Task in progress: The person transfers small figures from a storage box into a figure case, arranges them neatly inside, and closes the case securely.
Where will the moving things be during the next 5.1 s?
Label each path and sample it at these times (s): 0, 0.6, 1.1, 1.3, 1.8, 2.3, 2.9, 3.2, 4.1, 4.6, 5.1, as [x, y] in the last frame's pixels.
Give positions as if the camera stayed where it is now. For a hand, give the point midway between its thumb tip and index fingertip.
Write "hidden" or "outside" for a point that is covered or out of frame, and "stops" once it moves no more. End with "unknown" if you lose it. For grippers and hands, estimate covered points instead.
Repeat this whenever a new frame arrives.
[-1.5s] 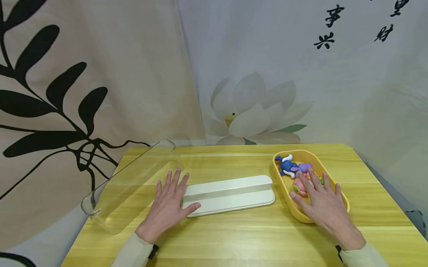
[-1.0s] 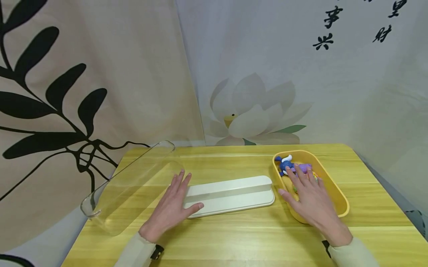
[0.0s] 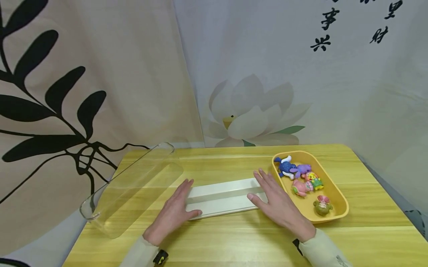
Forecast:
left hand: [193, 195] [196, 194] [198, 197] [199, 197] [204, 196] [204, 197] [204, 197] [203, 197] [200, 195] [200, 193] [199, 196]
right hand: [248, 183] [253, 182] [258, 183] [259, 183] [258, 183] [261, 181] [294, 172] [296, 177] [294, 187] stops

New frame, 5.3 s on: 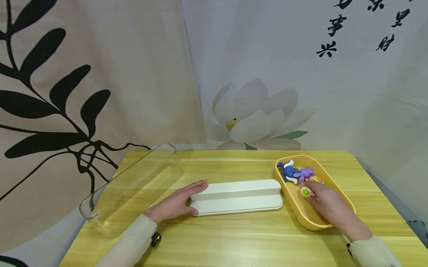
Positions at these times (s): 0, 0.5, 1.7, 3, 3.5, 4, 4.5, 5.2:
pink figure with white and green hat: [308, 192] [312, 185] [272, 182] [222, 193] [214, 198] [207, 201] stops
right hand: [301, 190] [306, 184] [267, 181] [218, 190] [211, 194] [205, 198] stops

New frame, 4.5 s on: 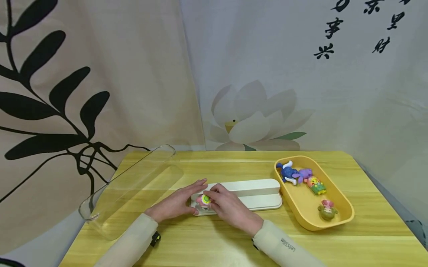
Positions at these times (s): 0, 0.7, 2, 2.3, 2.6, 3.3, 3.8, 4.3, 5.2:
green figure with coral animal hat: [316, 185] [316, 185] [316, 185] [316, 185] [316, 185] [316, 182] [313, 185] [315, 183] [307, 192]
right hand: [202, 198] [202, 197] [275, 179] [294, 176] [303, 174] [305, 180] [302, 182] [305, 178] [308, 182]

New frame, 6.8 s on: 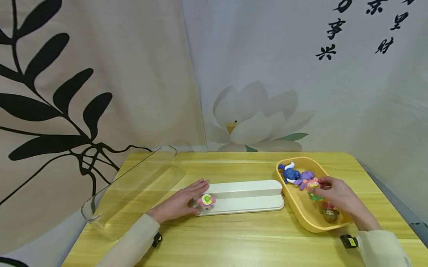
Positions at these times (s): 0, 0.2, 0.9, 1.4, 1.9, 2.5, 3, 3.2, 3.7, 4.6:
green figure with coral animal hat: [312, 189] [314, 187] [299, 184] [273, 190] [245, 195] [227, 199] [223, 200] stops
right hand: [309, 186] [310, 183] [295, 180] [269, 189] [239, 193] [222, 198] [219, 200] [218, 199] [218, 199] [236, 192]

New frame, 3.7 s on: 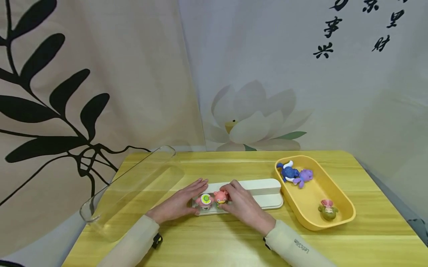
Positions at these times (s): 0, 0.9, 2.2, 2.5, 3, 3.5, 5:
olive-haired figure in pink dress: [328, 210] [328, 210] [328, 210] [328, 210] [321, 212] [315, 213] [317, 213]
right hand: [217, 199] [235, 191] [310, 180] [310, 184] [312, 188] [303, 191] [307, 210]

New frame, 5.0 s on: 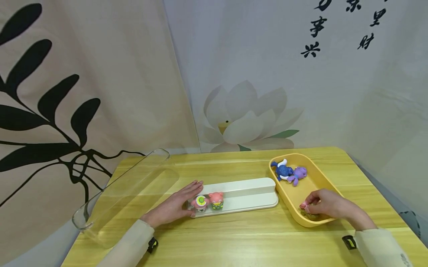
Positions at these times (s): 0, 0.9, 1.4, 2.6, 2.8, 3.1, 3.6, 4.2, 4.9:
olive-haired figure in pink dress: [310, 210] [301, 200] [302, 192] [266, 184] [262, 184] [251, 186] [238, 192] [233, 197] [231, 199]
right hand: [301, 207] [295, 199] [296, 192] [262, 180] [255, 181] [245, 182] [233, 189] [227, 195] [226, 198]

